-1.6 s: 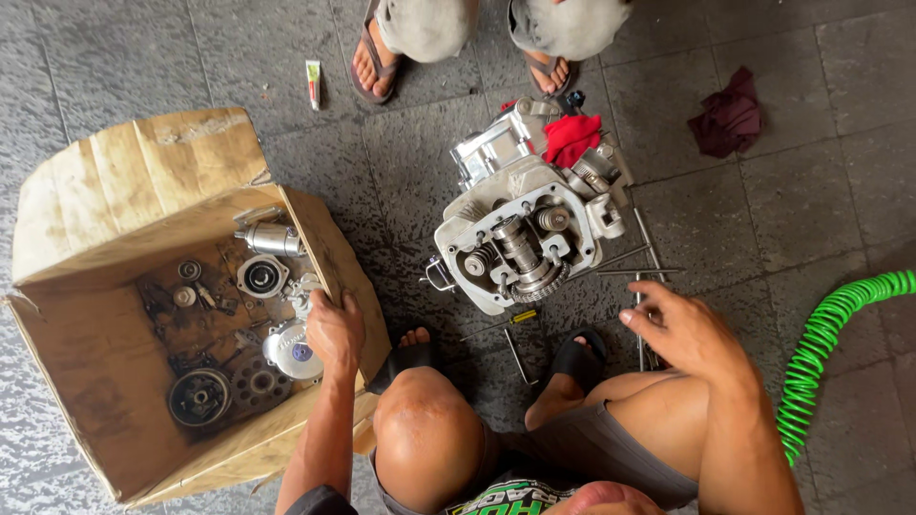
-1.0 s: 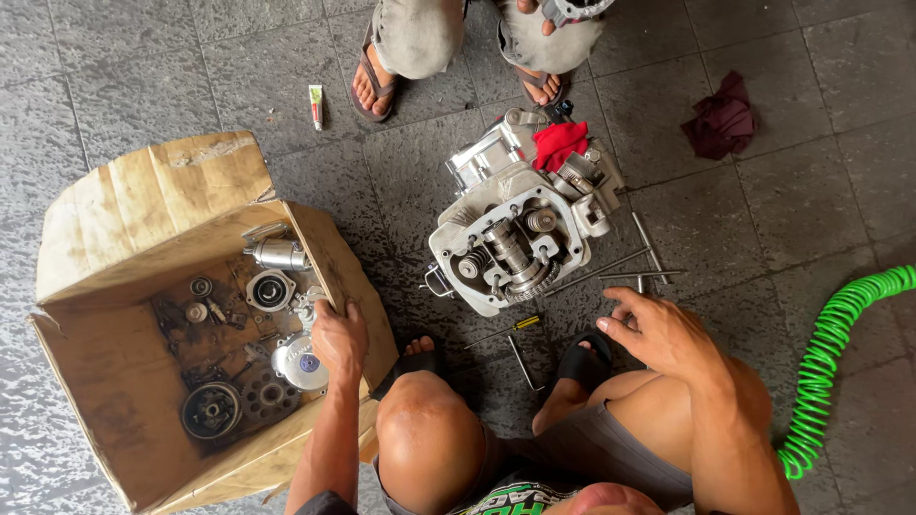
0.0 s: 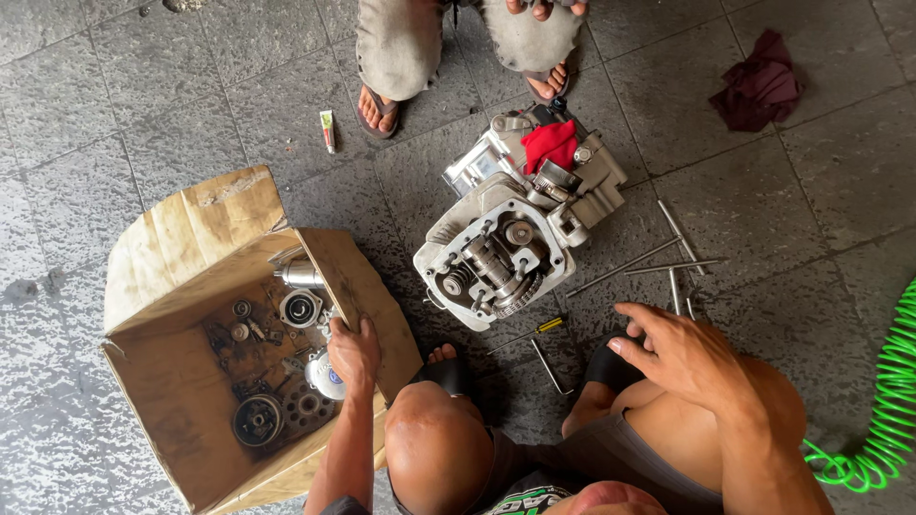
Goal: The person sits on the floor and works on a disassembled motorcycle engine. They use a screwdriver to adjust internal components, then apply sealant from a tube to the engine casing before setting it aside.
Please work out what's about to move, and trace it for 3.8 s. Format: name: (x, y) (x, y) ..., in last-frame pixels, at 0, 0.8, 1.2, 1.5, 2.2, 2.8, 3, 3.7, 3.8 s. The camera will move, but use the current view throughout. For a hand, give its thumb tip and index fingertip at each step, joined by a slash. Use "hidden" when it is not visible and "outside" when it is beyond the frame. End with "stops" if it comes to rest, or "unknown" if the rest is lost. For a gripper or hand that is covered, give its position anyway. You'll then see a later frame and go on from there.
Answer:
left hand: (365, 308)/(347, 318) (367, 307)/(346, 313) (370, 314)/(352, 326) (375, 314)/(360, 327) (386, 323)/(370, 334) stops
right hand: (615, 345)/(621, 304) (619, 345)/(624, 305) (633, 350)/(633, 312) (662, 300)/(671, 300) (561, 193)/(568, 176) (582, 233)/(570, 225) (578, 241)/(565, 233) (613, 222)/(631, 207) (631, 230)/(650, 216)

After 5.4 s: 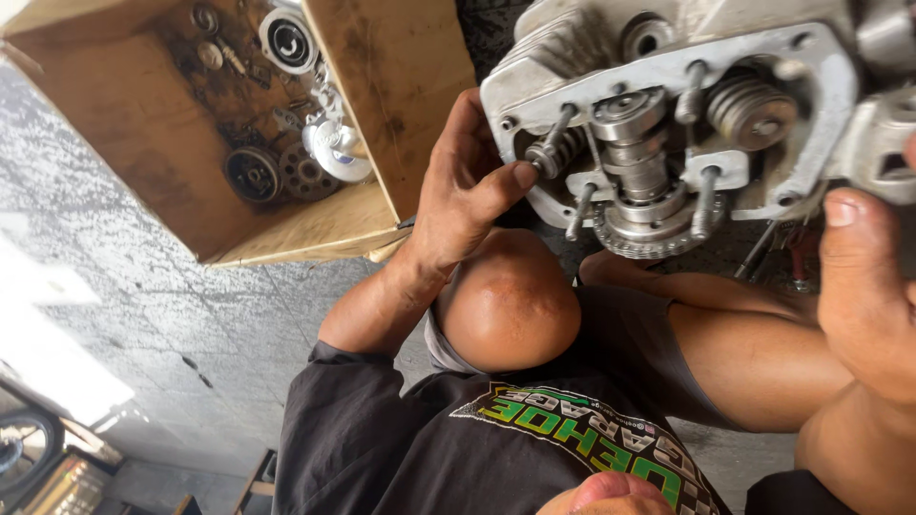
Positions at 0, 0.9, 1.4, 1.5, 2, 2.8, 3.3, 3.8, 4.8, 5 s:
yellow-handled screwdriver: hidden hidden hidden hidden (584, 173) (590, 232) outside outside outside outside
left hand: (530, 170)/(519, 102) (558, 170)/(547, 107) (573, 182)/(550, 113) (552, 185)/(525, 127) (439, 180)/(441, 186) (624, 233)/(610, 225) (545, 162)/(527, 173) (493, 108)/(474, 132) (502, 105)/(479, 134) (502, 103)/(476, 134)

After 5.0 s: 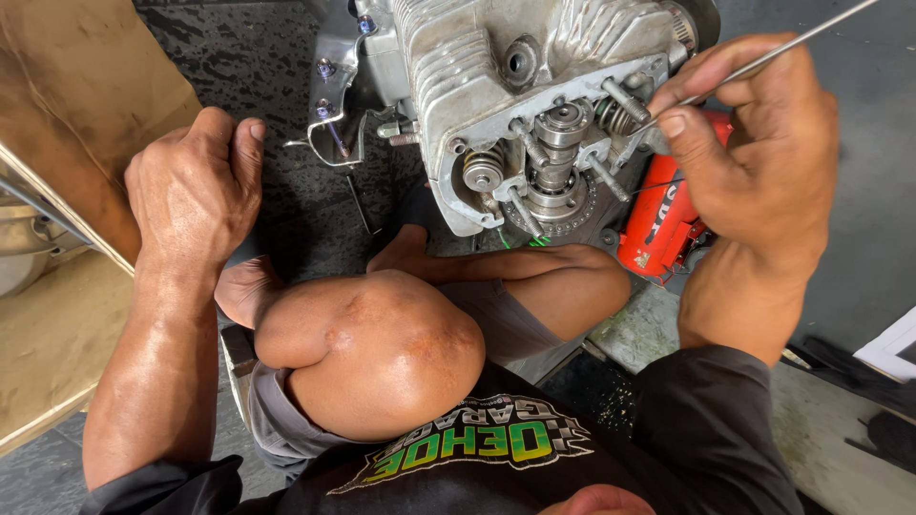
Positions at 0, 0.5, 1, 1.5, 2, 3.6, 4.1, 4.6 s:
yellow-handled screwdriver: (780, 50) (800, 40) (789, 37) (790, 45) (828, 89) hidden hidden (684, 85)
left hand: (253, 125)/(221, 167) (254, 117)/(222, 159) (251, 115)/(218, 155) (248, 111)/(217, 145) (243, 112)/(209, 142) (538, 70)/(521, 47) unknown
right hand: (669, 109)/(713, 89) (675, 94)/(722, 74) (679, 90)/(721, 73) (666, 83)/(712, 72) (671, 90)/(717, 84) (579, 85)/(586, 94) (648, 69)/(642, 87) (658, 93)/(669, 79)

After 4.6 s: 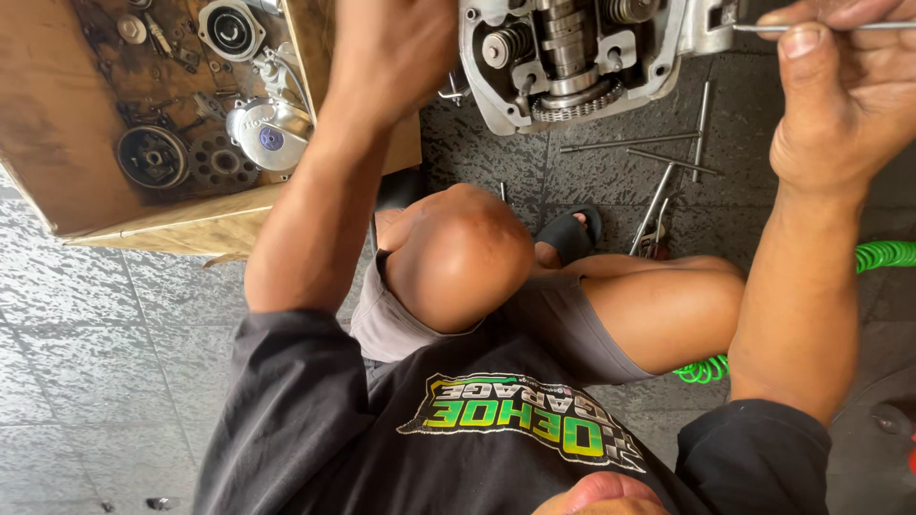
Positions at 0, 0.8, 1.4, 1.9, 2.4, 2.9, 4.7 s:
yellow-handled screwdriver: (852, 26) (875, 78) (751, 39) (742, 85) outside outside outside
right hand: (802, 36)/(833, 26) (789, 101)/(804, 89) (638, 99)/outside (641, 90)/outside (877, 21)/outside outside (915, 64)/(898, 59)

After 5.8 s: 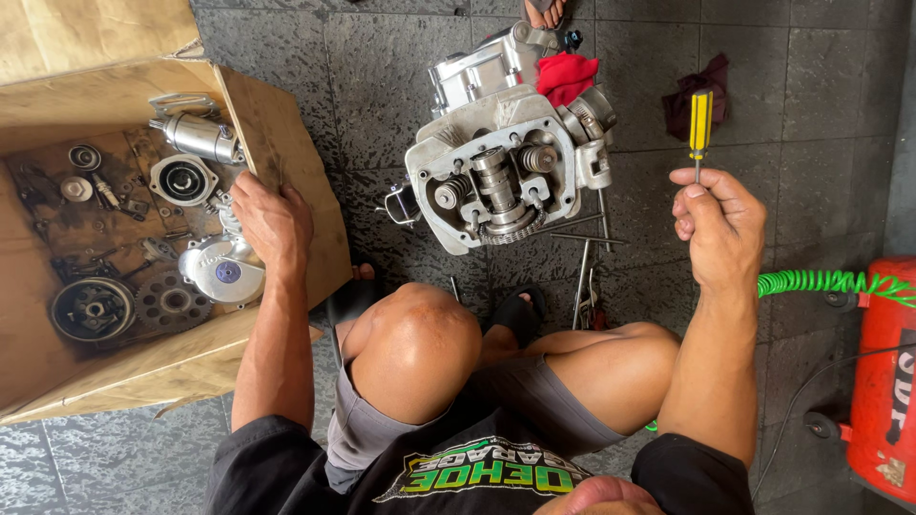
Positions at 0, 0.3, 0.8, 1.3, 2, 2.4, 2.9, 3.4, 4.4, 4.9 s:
yellow-handled screwdriver: (698, 157) (690, 156) (686, 154) (687, 155) (687, 161) (687, 168) (689, 174) (625, 215) (548, 299) (548, 299)
metal cylinder head cover with rocker arms: hidden hidden hidden hidden hidden hidden hidden hidden (645, 53) (583, 65)
left hand: (287, 183)/(250, 168) (287, 182)/(250, 167) (287, 182)/(247, 166) (287, 183)/(249, 168) (285, 177)/(246, 164) (284, 172)/(246, 162) (285, 171)/(250, 164) (285, 168)/(251, 162) (460, 143)/(436, 79) outside/(467, 18)
right hand: (691, 187)/(677, 177) (687, 185)/(674, 175) (684, 183)/(674, 173) (684, 185)/(671, 175) (674, 189)/(662, 177) (670, 195)/(657, 181) (665, 198)/(652, 186) (626, 229)/(611, 221) (699, 186)/(692, 162) (698, 164)/(667, 135)

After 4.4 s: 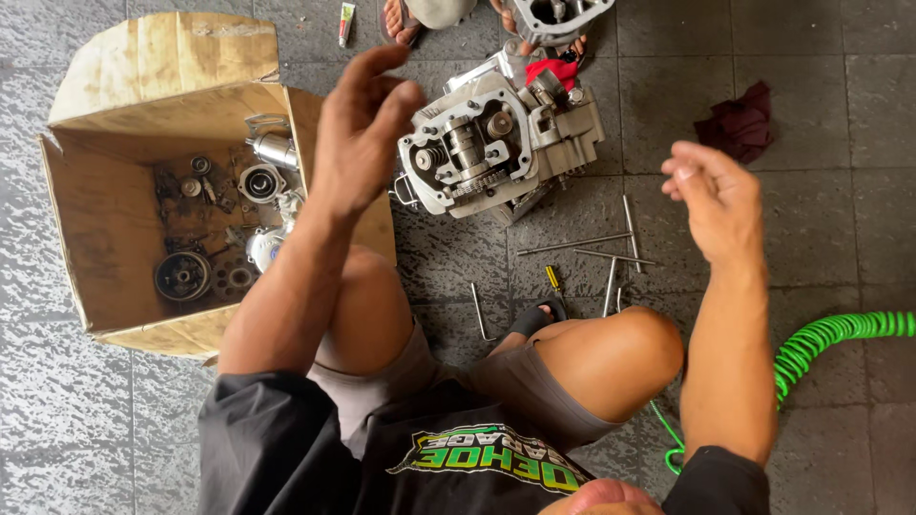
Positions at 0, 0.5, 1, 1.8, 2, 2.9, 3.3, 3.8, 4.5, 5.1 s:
metal cylinder head cover with rocker arms: (558, 16) (536, 48) (574, 28) (537, 194) (550, 222) (605, 259) (612, 257) (584, 268) (578, 247) (572, 248)
left hand: (408, 90)/(400, 52) outside/(442, 22) outside (396, 147)/(478, 129) (418, 161)/(494, 161) (454, 195)/(534, 195) (461, 199)/(539, 196) (507, 218)/(558, 239) (490, 221)/(549, 224) (483, 220)/(542, 219)
right hand: (679, 164)/(674, 143) (655, 128)/(633, 112) (675, 57)/(565, 76) (628, 237)/(564, 200) (638, 262)/(579, 228) (700, 278)/(617, 227) (709, 265)/(616, 213) (697, 267)/(628, 292) (619, 300)/(645, 293) (724, 305)/(715, 300)

